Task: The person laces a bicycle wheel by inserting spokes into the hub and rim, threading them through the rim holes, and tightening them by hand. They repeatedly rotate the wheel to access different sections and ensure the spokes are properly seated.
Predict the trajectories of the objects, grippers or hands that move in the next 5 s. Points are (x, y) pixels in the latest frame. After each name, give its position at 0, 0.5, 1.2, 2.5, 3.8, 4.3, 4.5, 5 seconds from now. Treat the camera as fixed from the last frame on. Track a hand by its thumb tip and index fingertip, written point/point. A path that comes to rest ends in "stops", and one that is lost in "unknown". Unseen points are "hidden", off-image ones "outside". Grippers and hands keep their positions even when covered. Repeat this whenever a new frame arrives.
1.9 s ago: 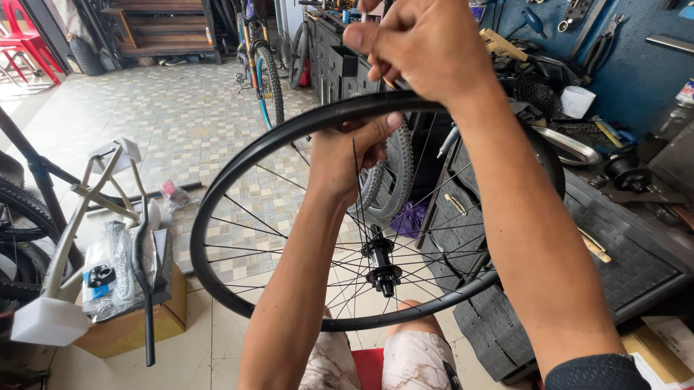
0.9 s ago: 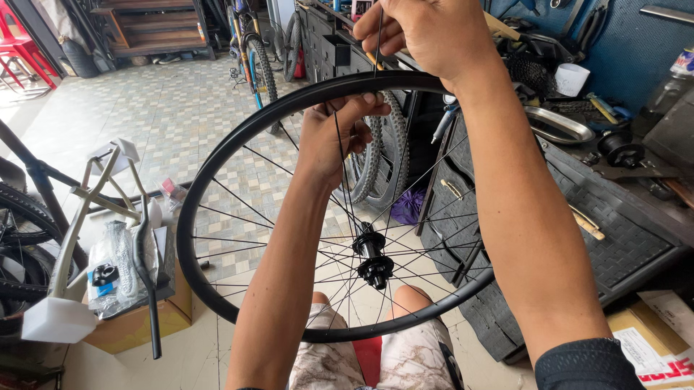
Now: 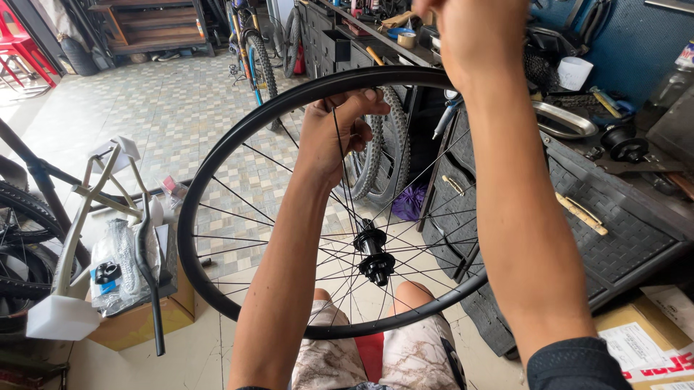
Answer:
thin black spoke: (339, 124) (308, 210) (359, 216) (341, 228) (321, 212) (325, 198) (324, 198) (316, 201)
left hand: (371, 92)/(372, 98) (358, 88)/(356, 89) (358, 93)/(354, 96) (361, 104)/(356, 107) (370, 101)/(365, 104) (380, 93)/(370, 98) (371, 95)/(375, 97) (361, 96)/(367, 97)

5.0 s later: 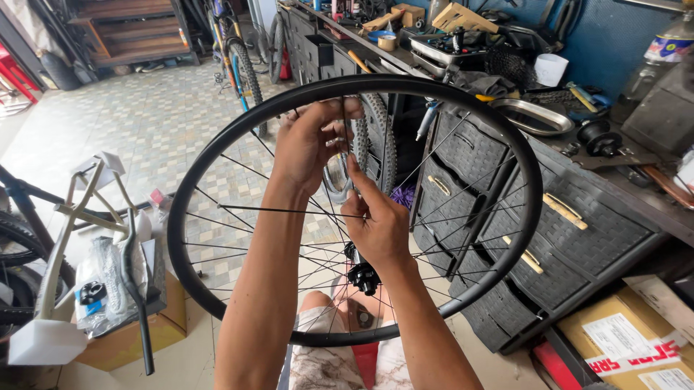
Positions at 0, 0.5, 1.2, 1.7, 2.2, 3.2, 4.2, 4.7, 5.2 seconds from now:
black bicycle wheel: (355, 210) (350, 207) (339, 203) (400, 191) (360, 199) (338, 206) (340, 190) stops
thin black spoke: (298, 211) (308, 206) (563, 211) (580, 60) (463, 51) (684, 169) hidden hidden hidden
left hand: (339, 105)/(346, 105) (354, 103)/(355, 105) (357, 116)/(294, 69) (282, 153)/(250, 141) (322, 233)/(313, 214) (307, 221)/(310, 238) (336, 196)/(345, 194) (322, 181)/(330, 181) (326, 188)/(328, 188)
right hand: (350, 194)/(353, 158) (358, 191)/(362, 156) (534, 190)/(539, 182) (566, 97)/(549, 126) (478, 91)/(484, 114) outside (562, 221)/(552, 219) (361, 231)/(363, 228) (354, 228)/(357, 230)

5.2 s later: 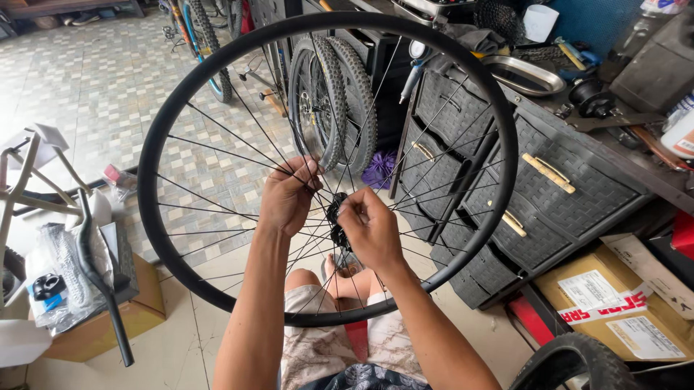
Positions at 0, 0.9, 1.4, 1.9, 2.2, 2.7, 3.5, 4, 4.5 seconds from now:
black bicycle wheel: (327, 169) (321, 168) (327, 165) (326, 165) (331, 165) (296, 177) (298, 178) (305, 173) (313, 173)
thin black spoke: (334, 197) (440, 316) (414, 325) (407, 319) (332, 267) hidden hidden hidden hidden
thin black spoke: hidden hidden (320, 318) (315, 310) (305, 319) (292, 220) (295, 287) (269, 234) (271, 235)
left hand: (309, 164)/(311, 163) (315, 161)/(314, 167) (324, 167)/(322, 175) (323, 168)/(322, 178) (328, 169)/(327, 177) (312, 183)/(317, 193) (320, 183)/(319, 193) (326, 183)/(326, 197) (317, 180)/(319, 185)
right hand: (344, 207)/(347, 209) (394, 265)/(398, 262) (385, 290)/(385, 267) (377, 287)/(383, 273) (367, 297)/(378, 291) (326, 249)/(343, 248) (349, 309)/(360, 298) (334, 242)/(343, 237) (332, 244)/(354, 217)

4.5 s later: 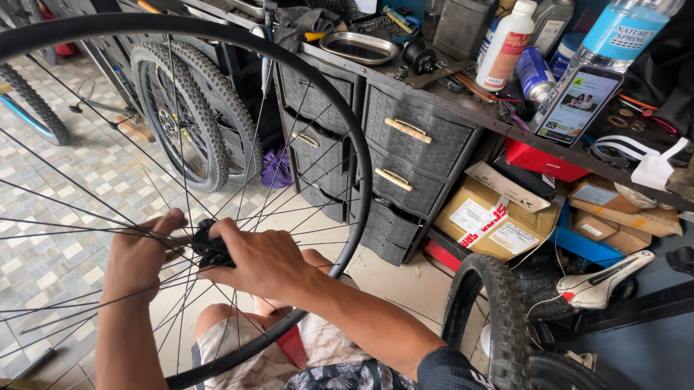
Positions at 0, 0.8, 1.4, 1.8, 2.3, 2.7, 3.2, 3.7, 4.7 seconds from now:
black bicycle wheel: (157, 209) (168, 216) (175, 221) (183, 216) (184, 220) (166, 213) (175, 213) (163, 207) (247, 201)
thin black spoke: (119, 298) hidden hidden hidden (111, 5) (242, 9) (367, 19) (320, 101) (263, 200)
left hand: (170, 214)/(179, 217) outside/(12, 153) (84, 194)/(43, 168) (119, 202)/(80, 136) (136, 192)/(123, 140) (114, 193)/(84, 162) (205, 225)/(230, 198) (139, 246)/(141, 232) (138, 256)/(140, 252)
right hand: (202, 276)/(222, 238) (222, 286)/(236, 234) (225, 237)/(222, 205) (142, 103)/(125, 94) (104, 68)/(97, 95) (231, 57)/(230, 89) (315, 84)/(300, 105) (457, 77)/(435, 88) (267, 184)/(263, 185)

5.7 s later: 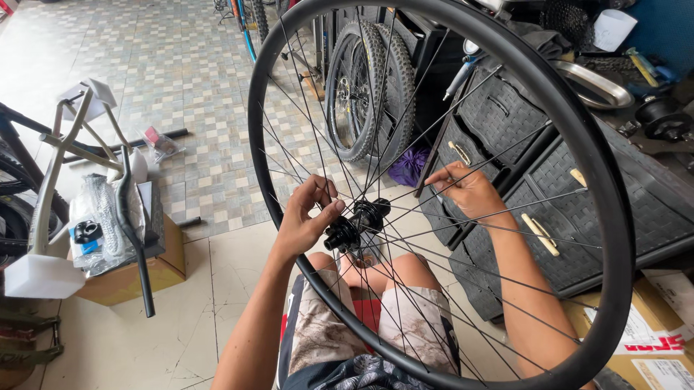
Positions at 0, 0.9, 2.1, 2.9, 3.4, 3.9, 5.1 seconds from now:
black bicycle wheel: (439, 193) (452, 197) (364, 149) (362, 154) (368, 155) (379, 153) (365, 193)
thin black spoke: (396, 199) (364, 211) hidden (399, 366) (370, 220) (350, 119) (464, 88)
left hand: (344, 204)/(330, 201) (367, 228)/(348, 198) (383, 204)/(351, 186) (373, 197)/(352, 176) (367, 209)/(356, 181) (372, 217)/(360, 175) (395, 18)/(400, 31)
right hand: (435, 185)/(430, 184) (402, 213)/(397, 184) (393, 248)/(393, 238) (431, 293)/(433, 283) (378, 120)/(381, 97) (348, 141)/(354, 138) (422, 150)/(418, 146)

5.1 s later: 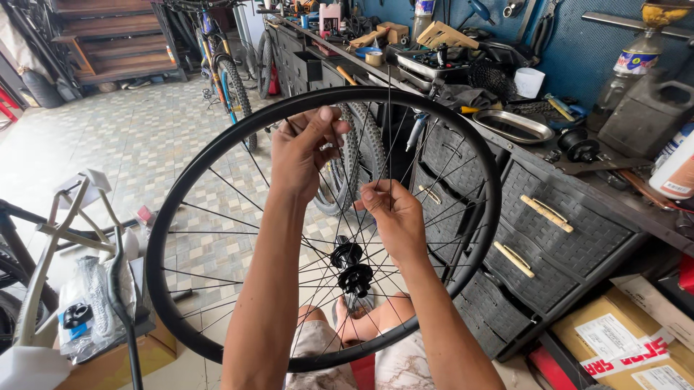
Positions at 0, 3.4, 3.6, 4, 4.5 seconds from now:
black bicycle wheel: (322, 229) hidden hidden (320, 225) (324, 243)
thin black spoke: hidden hidden (580, 170) (429, 125) (284, 164)
right hand: (366, 193)/(365, 191) (619, 189)/(615, 187) (642, 167)/(637, 165) (465, 140)/(469, 136) (359, 162)/(361, 149)

